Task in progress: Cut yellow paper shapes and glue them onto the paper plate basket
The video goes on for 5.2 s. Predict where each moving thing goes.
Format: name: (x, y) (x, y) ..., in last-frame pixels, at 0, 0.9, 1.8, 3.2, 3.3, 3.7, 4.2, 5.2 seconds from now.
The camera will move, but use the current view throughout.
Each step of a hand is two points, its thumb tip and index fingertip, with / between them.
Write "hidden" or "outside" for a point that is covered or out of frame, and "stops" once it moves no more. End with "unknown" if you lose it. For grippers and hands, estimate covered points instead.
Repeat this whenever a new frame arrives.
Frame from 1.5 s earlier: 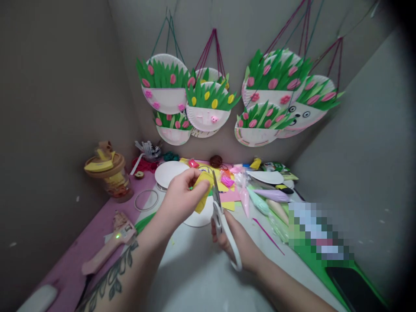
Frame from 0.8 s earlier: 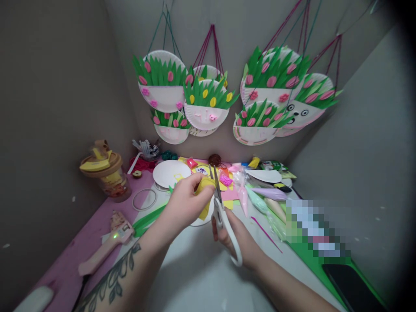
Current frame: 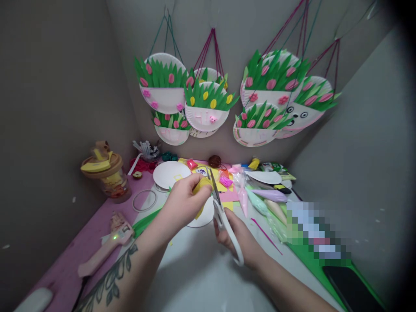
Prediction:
left hand: (209, 187)/(204, 196) (206, 187)/(200, 197) (204, 189)/(198, 199) (203, 189)/(197, 200) (203, 190)/(197, 201) (202, 191)/(200, 202) (203, 190)/(203, 180) (220, 186)/(215, 195)
right hand: (221, 235)/(218, 229) (213, 237)/(221, 227) (212, 237)/(222, 227) (212, 238)/(221, 226) (212, 237)/(221, 226) (213, 238)/(221, 227) (223, 232)/(221, 224) (225, 236)/(221, 229)

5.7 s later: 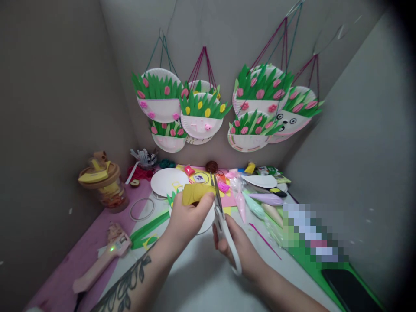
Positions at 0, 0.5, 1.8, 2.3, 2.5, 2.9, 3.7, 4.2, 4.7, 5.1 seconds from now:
yellow paper strip: (197, 193) (196, 187) (203, 178) (214, 173) (215, 175) (215, 177) (221, 181) (223, 185) (226, 190) (226, 196)
left hand: (211, 192)/(205, 205) (208, 191)/(203, 202) (207, 190)/(204, 199) (205, 185)/(203, 196) (208, 189)/(204, 200) (208, 192)/(203, 203) stops

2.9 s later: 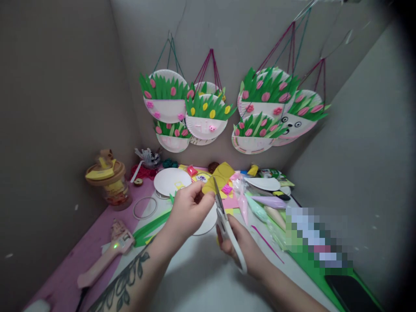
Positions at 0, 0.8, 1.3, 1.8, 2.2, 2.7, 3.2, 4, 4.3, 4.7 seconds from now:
white-handled scissors: (224, 223) (224, 223) (224, 222) (224, 222) (224, 222) (224, 221) (225, 222) (223, 223) (221, 222) (242, 206)
yellow paper strip: (219, 178) (225, 182) (227, 186) (230, 191) (230, 197) (230, 200) (225, 198) (211, 201) (196, 234) (196, 234)
left hand: (213, 193)/(208, 203) (211, 192)/(207, 202) (211, 192)/(206, 203) (212, 194)/(207, 204) (211, 192)/(207, 203) (212, 193)/(209, 203) (211, 193)/(207, 203) (205, 187)/(203, 196) (203, 184)/(201, 194) (214, 198)/(215, 194)
right hand: (224, 246)/(222, 236) (222, 244)/(224, 235) (222, 245)/(223, 235) (225, 245)/(223, 236) (224, 244)/(222, 234) (225, 243)/(221, 234) (225, 245)/(223, 234) (222, 246)/(223, 236) (214, 243)/(224, 235) (229, 218)/(232, 218)

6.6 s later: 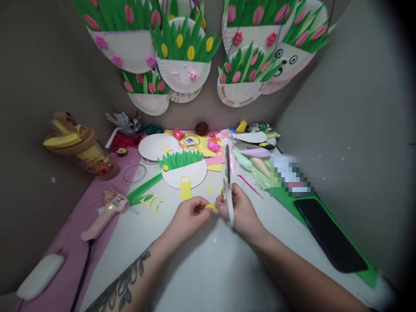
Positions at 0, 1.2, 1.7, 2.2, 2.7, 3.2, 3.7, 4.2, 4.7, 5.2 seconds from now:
white-handled scissors: (228, 191) (204, 218) stops
small yellow paper oval: (211, 206) (183, 193) (183, 193) (181, 191) (182, 192) (181, 193) (178, 191) (176, 188) stops
left hand: (213, 209)/(211, 213) (183, 190)/(183, 200) (183, 190)/(183, 200) (185, 190)/(184, 199) (186, 190)/(186, 199) (186, 191)/(186, 199) (183, 190)/(182, 197) (180, 187)/(180, 195) (183, 191)/(183, 200) (181, 189)/(182, 199)
right hand: (213, 204)/(224, 198) (194, 238)/(202, 235) (192, 240)/(203, 235) (193, 239)/(204, 235) (193, 241)/(205, 235) (192, 243)/(206, 234) (195, 244)/(209, 235) (196, 243)/(210, 233) (197, 243)/(210, 232) (199, 242)/(212, 232)

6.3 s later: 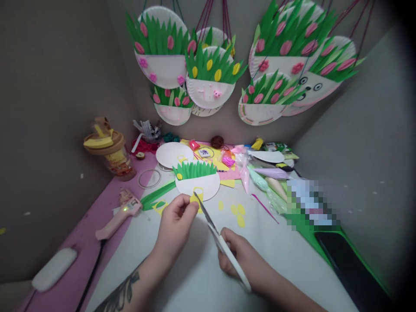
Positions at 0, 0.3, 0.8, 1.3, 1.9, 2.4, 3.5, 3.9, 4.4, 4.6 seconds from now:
white-handled scissors: (218, 235) (211, 234) (215, 258) (214, 252) (201, 249) (201, 252) (253, 214) (242, 218) (222, 238) (220, 239)
yellow paper strip: (198, 201) (198, 201) (198, 201) (198, 201) (198, 198) (200, 191) (221, 222) (220, 228) (197, 213) (196, 216)
small yellow paper oval: (194, 198) (183, 191) (222, 229) (230, 213) (234, 209) stops
left hand: (196, 201)/(194, 211) (183, 194)/(185, 202) (215, 225)/(217, 233) (214, 228)/(213, 234) (197, 204)/(192, 193) (196, 198)/(195, 195) (228, 227)/(221, 230) (225, 229)/(226, 229) (201, 200)/(195, 206) (202, 203)/(197, 211)
right hand: (220, 263)/(227, 252) (216, 254)/(223, 245) (225, 252)/(223, 244) (235, 210)/(233, 214) (215, 265)/(208, 245) (213, 265)/(212, 252) (231, 226)/(239, 219) (227, 232)/(238, 228) (220, 272)/(224, 257) (220, 275)/(222, 259)

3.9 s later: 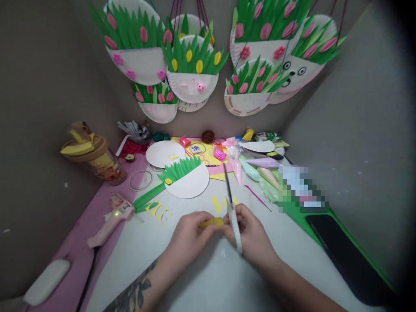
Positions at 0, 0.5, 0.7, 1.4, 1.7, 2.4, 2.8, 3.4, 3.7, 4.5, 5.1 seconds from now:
white-handled scissors: (232, 211) (214, 233) (212, 234) (213, 232) (213, 232) (214, 234) (214, 233) (213, 232) (214, 232) (214, 233) (215, 223)
yellow paper strip: (213, 223) (186, 211) (186, 215) (188, 215) (188, 215) (183, 209) (185, 207) (185, 207) (185, 208) (182, 209) (186, 200)
left hand: (216, 223)/(218, 224) (188, 199)/(184, 204) (190, 201)/(186, 210) (193, 201)/(191, 212) (193, 202)/(190, 212) (189, 203)/(185, 215) (190, 202)/(187, 215) (189, 202)/(186, 214) (189, 204)/(185, 216) (186, 205)/(183, 215) (202, 211)/(196, 204)
right hand: (218, 226)/(230, 221) (212, 266)/(216, 251) (213, 269)/(214, 253) (213, 263)/(216, 250) (212, 264)/(217, 250) (221, 265)/(220, 253) (220, 264)/(218, 252) (220, 263)/(219, 250) (221, 262)/(220, 249) (220, 265)/(221, 252) (220, 252)/(215, 244)

